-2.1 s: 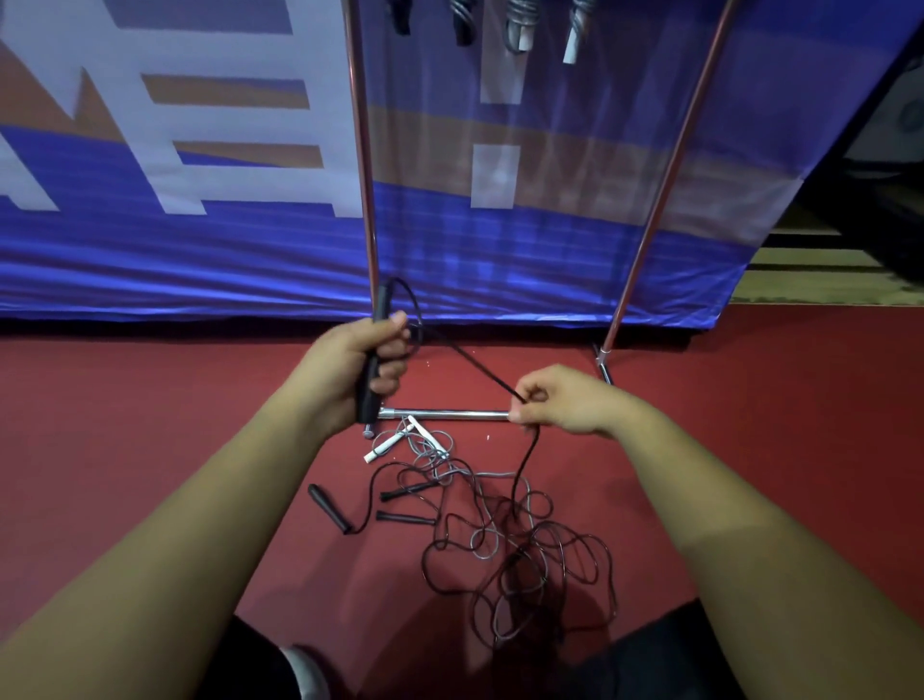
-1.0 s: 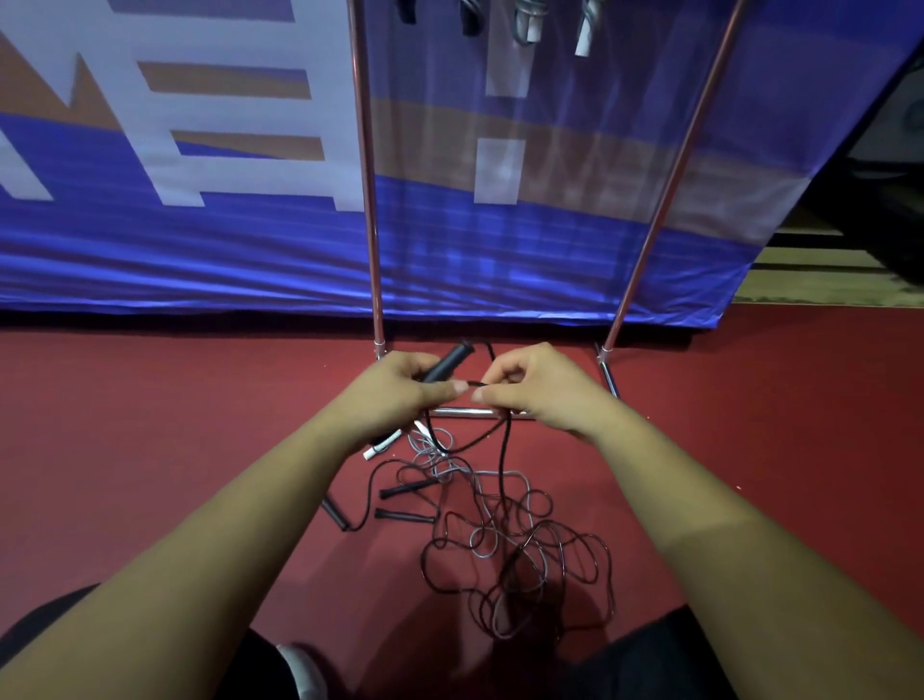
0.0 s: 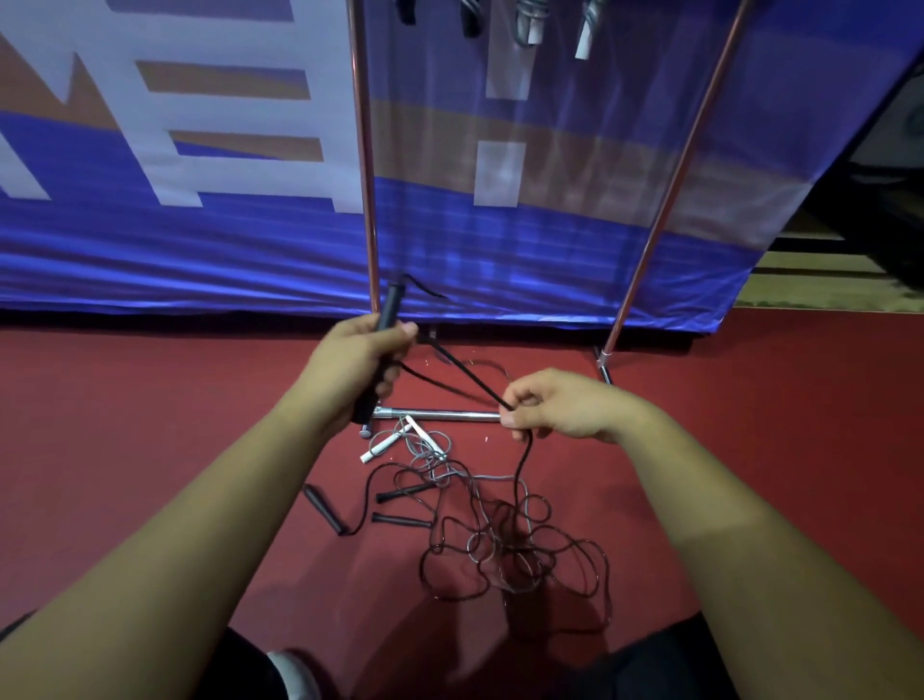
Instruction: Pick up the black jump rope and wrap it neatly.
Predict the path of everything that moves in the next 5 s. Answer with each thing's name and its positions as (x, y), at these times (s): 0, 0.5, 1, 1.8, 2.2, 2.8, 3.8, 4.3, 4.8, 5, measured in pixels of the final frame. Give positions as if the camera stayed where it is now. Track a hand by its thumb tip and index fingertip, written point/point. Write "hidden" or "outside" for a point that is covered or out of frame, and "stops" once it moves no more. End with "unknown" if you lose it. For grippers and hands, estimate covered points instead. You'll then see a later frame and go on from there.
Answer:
black jump rope with thick handles: (381, 351) (429, 369) (361, 334) (361, 331) (444, 389) (397, 346) (441, 374) (341, 304) (376, 326) (347, 315)
left hand: (414, 332)/(406, 340) (457, 378)/(458, 377) (383, 339)/(381, 342) (371, 345)/(378, 344) (464, 401)/(456, 410) (417, 349)/(423, 345) (469, 380)/(464, 390) (363, 302)/(369, 306) (413, 316)/(398, 324) (369, 327)/(367, 323)
right hand: (498, 420)/(503, 427) (469, 402)/(472, 417) (505, 423)/(520, 439) (535, 413)/(541, 423) (474, 382)/(475, 397) (492, 396)/(496, 411) (479, 380)/(476, 392) (516, 414)/(520, 424) (512, 459)/(513, 465) (506, 429)/(506, 439)

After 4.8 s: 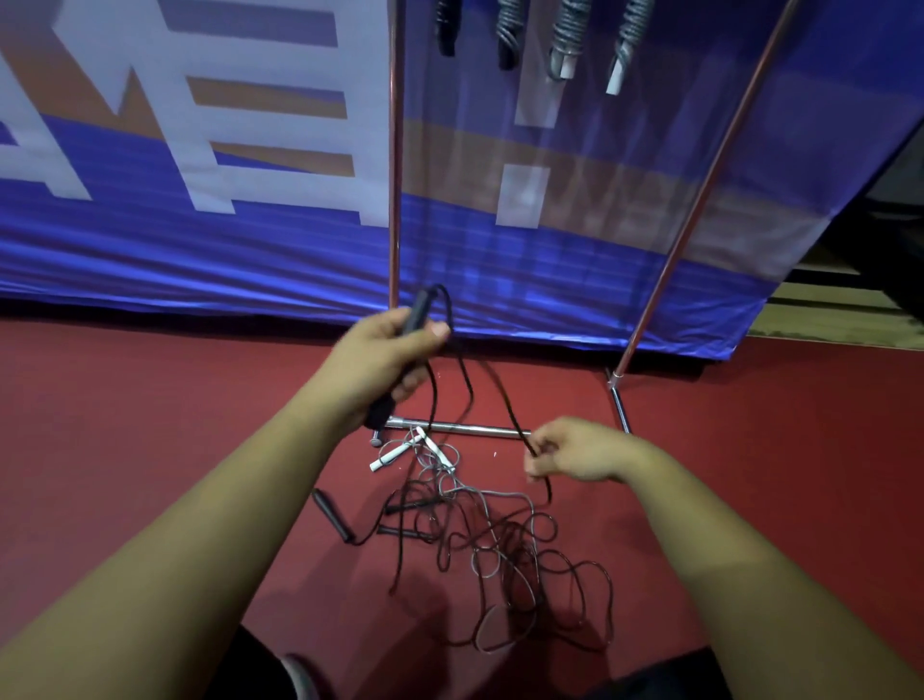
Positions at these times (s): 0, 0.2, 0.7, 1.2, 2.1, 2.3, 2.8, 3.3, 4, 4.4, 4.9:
black jump rope with thick handles: (406, 339) (378, 327) (422, 351) (436, 375) (454, 383) (402, 364) (454, 379) (398, 349) (457, 446) (480, 430) (490, 415)
left hand: (444, 331)/(429, 339) (399, 340)/(398, 336) (449, 358)/(433, 370) (466, 384)/(469, 386) (483, 393)/(474, 401) (438, 329)/(430, 342) (481, 390)/(482, 395) (423, 339)/(425, 352) (498, 409)/(510, 435) (510, 441)/(525, 410) (504, 437)/(523, 428)
right hand: (528, 475)/(529, 481) (523, 445)/(523, 456) (502, 440)/(506, 449) (475, 400)/(470, 411) (499, 397)/(497, 417) (533, 463)/(536, 477) (493, 405)/(494, 422) (521, 446)/(533, 447) (506, 375)/(487, 373) (527, 362)/(529, 377) (536, 351)/(541, 365)

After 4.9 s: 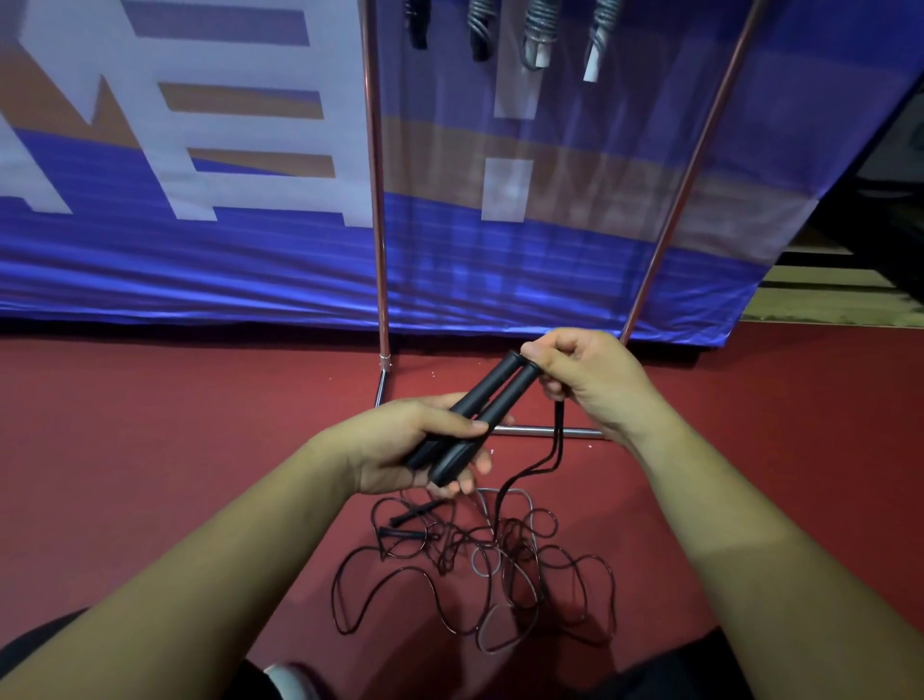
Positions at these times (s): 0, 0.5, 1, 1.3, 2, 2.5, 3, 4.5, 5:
black jump rope with thick handles: (474, 414) (423, 332) (357, 316) (356, 312) (330, 301) (394, 359) (446, 391) (396, 352) (468, 447)
left hand: (488, 436)/(509, 426) (460, 360)/(448, 353) (388, 306)/(385, 304) (387, 299)/(402, 288) (372, 301)/(363, 313) (409, 394)/(397, 384) (475, 383)/(437, 426) (409, 370)/(381, 365) (461, 469)/(451, 449)
right hand: (519, 347)/(524, 361) (502, 378)/(494, 389) (460, 389)/(458, 408) (461, 380)/(453, 402) (410, 427)/(417, 455) (494, 368)/(499, 373) (535, 345)/(546, 351) (490, 390)/(491, 395) (483, 373)/(495, 389)

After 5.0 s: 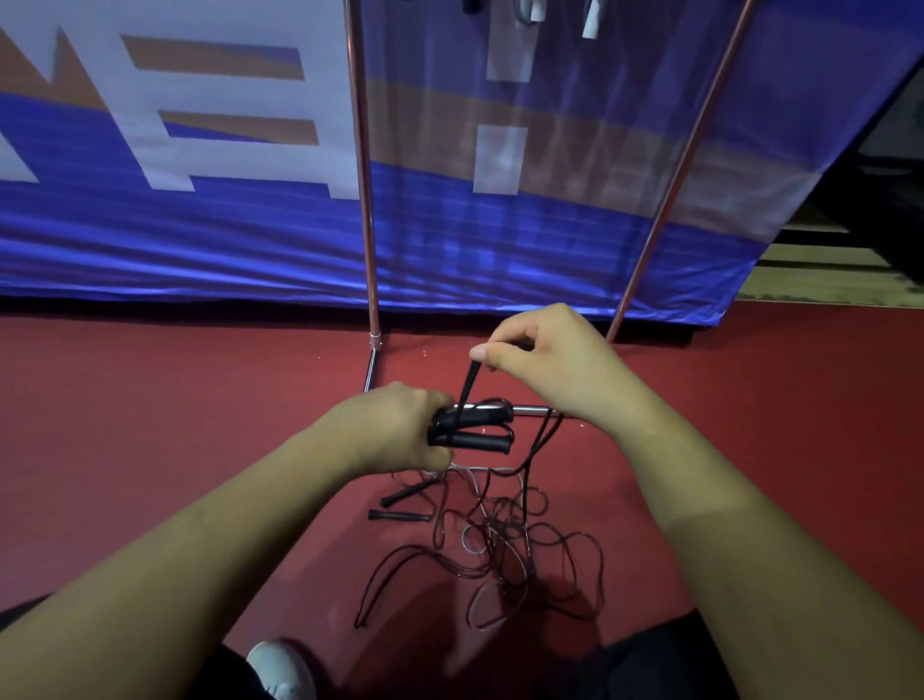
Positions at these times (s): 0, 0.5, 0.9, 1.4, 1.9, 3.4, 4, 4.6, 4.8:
black jump rope with thick handles: (455, 427) (457, 360) (428, 331) (404, 321) (399, 313) (442, 339) (353, 290) (432, 400) (446, 403)
left hand: (448, 449)/(438, 430) (467, 371)/(472, 339) (411, 334)/(434, 324) (393, 323)/(404, 314) (419, 326)/(392, 321) (430, 325)/(448, 326) (377, 317)/(355, 308) (446, 424)/(407, 401) (467, 434)/(452, 425)
right hand: (470, 350)/(483, 367) (502, 358)/(500, 375) (488, 373)/(497, 373) (496, 364)/(494, 384) (477, 374)/(495, 389) (477, 341)/(484, 366) (491, 371)/(493, 379) (466, 336)/(479, 341) (506, 317)/(520, 319)

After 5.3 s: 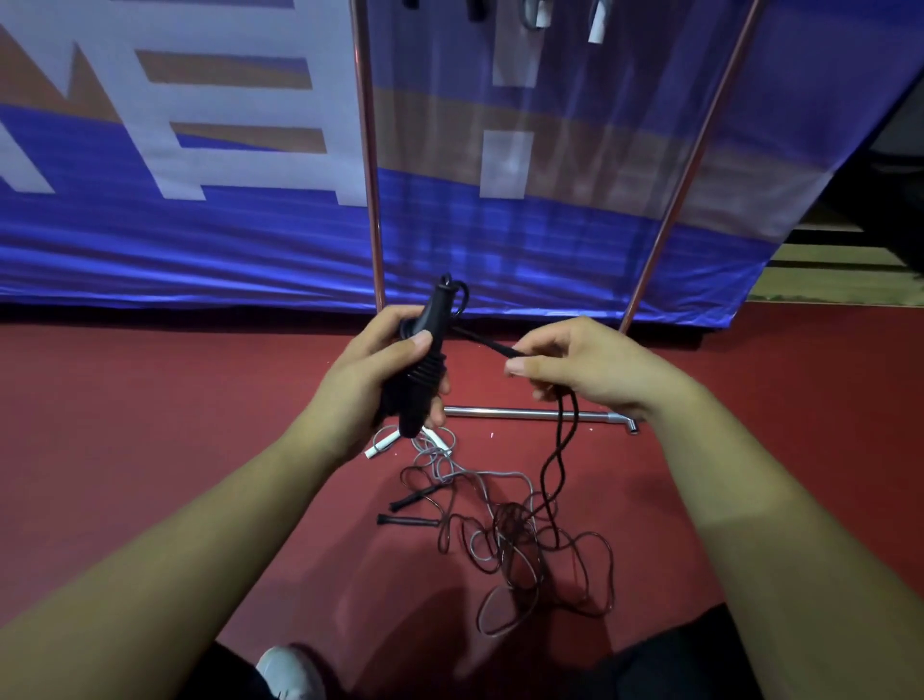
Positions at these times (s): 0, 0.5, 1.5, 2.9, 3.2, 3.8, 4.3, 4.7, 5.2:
black jump rope with thick handles: (424, 361) (425, 372) (435, 376) (459, 410) (429, 382) (376, 333) (455, 412) (459, 407) (380, 347)
left hand: (428, 341)/(440, 330) (446, 381)/(433, 366) (435, 333)/(457, 341) (479, 388)/(477, 364) (441, 339)/(459, 350) (412, 340)/(390, 318) (487, 417)/(452, 404) (476, 381)/(488, 390) (385, 287)/(403, 307)
right hand: (506, 367)/(510, 374) (492, 406)/(499, 403) (507, 382)/(514, 376) (490, 380)/(479, 381) (505, 388)/(507, 384) (498, 388)/(490, 387) (491, 350)/(490, 357) (523, 334)/(530, 337) (520, 367)/(528, 368)

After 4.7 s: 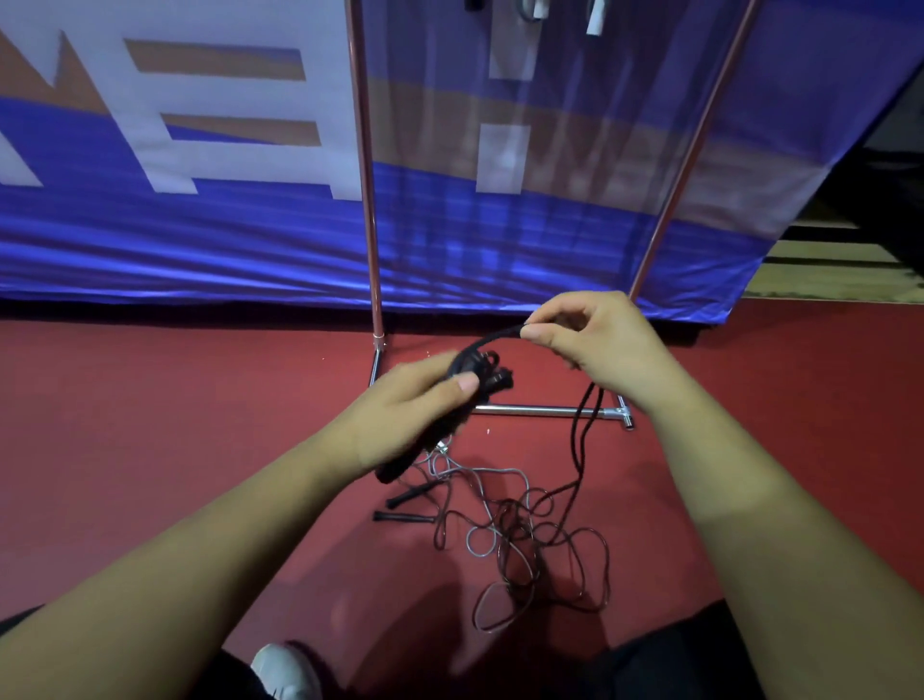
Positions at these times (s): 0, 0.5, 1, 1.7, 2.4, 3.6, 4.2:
black jump rope with thick handles: (455, 404) (375, 343) (414, 375) (469, 413) (366, 339) (463, 413) (428, 390)
left hand: (472, 377)/(484, 386) (379, 281)/(398, 303) (436, 386)/(415, 355) (482, 404)/(491, 423) (349, 267)/(393, 291) (504, 441)/(485, 401) (440, 331)/(464, 323)
right hand: (520, 329)/(527, 332) (516, 363)/(525, 364) (469, 377)/(464, 390) (507, 344)/(515, 346) (514, 350)/(506, 352) (491, 345)/(489, 353) (493, 366)/(487, 378)

